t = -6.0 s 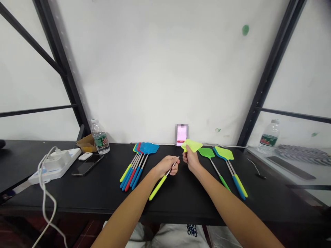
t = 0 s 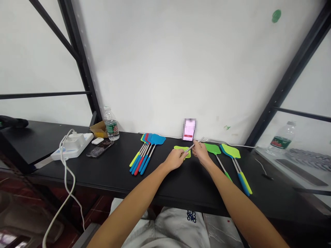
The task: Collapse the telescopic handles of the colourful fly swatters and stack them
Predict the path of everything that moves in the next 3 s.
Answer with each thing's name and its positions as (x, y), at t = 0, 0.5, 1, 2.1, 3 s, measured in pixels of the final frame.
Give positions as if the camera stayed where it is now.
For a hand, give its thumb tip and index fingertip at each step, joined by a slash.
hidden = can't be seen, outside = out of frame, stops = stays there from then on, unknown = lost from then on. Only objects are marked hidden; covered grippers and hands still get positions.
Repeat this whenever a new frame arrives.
yellow-green fly swatter: (188, 149) (179, 141) (180, 145) (192, 141) (194, 143)
left hand: (188, 153)/(184, 160) (179, 143)/(178, 150) (178, 146)/(176, 151) (184, 150)/(181, 156) (186, 151)/(183, 157)

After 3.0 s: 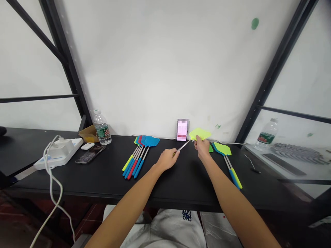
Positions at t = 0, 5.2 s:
right hand: (195, 135)/(197, 141) (188, 136)/(188, 144)

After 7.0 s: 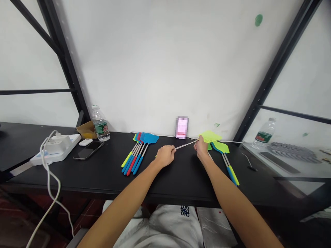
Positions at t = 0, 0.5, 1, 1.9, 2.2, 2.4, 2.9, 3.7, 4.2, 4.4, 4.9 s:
yellow-green fly swatter: (190, 143) (189, 144) (188, 144) (186, 144) (186, 144) (185, 144) (183, 144) (186, 143) (185, 144) (184, 144) (179, 145)
right hand: (199, 136)/(201, 142) (198, 136)/(200, 142) (195, 137)/(196, 143) (190, 138)/(189, 145) (189, 138)/(188, 145) (189, 138)/(189, 145) (185, 138)/(186, 146) (190, 136)/(186, 143) (189, 137)/(186, 145) (186, 138)/(185, 147) (178, 141)/(179, 153)

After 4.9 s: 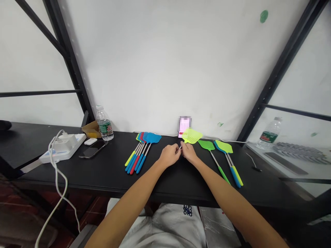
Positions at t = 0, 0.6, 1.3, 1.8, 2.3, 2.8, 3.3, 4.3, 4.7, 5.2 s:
yellow-green fly swatter: (182, 145) (166, 140) (150, 146) (150, 148) (149, 149) (147, 149) (147, 149) (151, 151) stops
green fly swatter: (215, 159) (215, 159) (211, 152) (207, 152) (201, 151) (191, 150) (188, 145) (194, 149) (205, 144) (200, 145)
left hand: (180, 150)/(178, 153) (168, 142)/(163, 148) (151, 148)/(151, 146) (152, 149)/(149, 146) (152, 148)/(139, 142) (150, 148)/(140, 142) (150, 148)/(140, 143) (159, 144)/(156, 142) (175, 152)/(174, 148) (178, 155)/(176, 150)
right hand: (181, 141)/(182, 152) (197, 138)/(197, 144) (205, 149)/(211, 146) (201, 151)/(204, 148) (196, 152)/(196, 150) (189, 149)/(189, 150) (186, 144)/(188, 146) (188, 140)/(189, 148) (198, 134)/(196, 142) (195, 138)/(195, 142)

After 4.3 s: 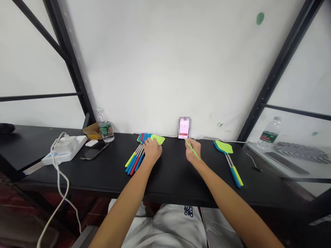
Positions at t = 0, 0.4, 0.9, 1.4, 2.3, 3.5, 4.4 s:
green fly swatter: (192, 149) (204, 144) (199, 145) (197, 144) (198, 143) (204, 141) (203, 141)
left hand: (159, 145)/(156, 143) (175, 153)/(173, 149) (177, 155)/(175, 151) (182, 159)/(179, 159) stops
right hand: (187, 141)/(189, 149) (197, 135)/(195, 143) (194, 139)/(194, 143) (189, 140)/(192, 143) (188, 137)/(192, 142) (195, 134)/(200, 139) (194, 134)/(199, 139)

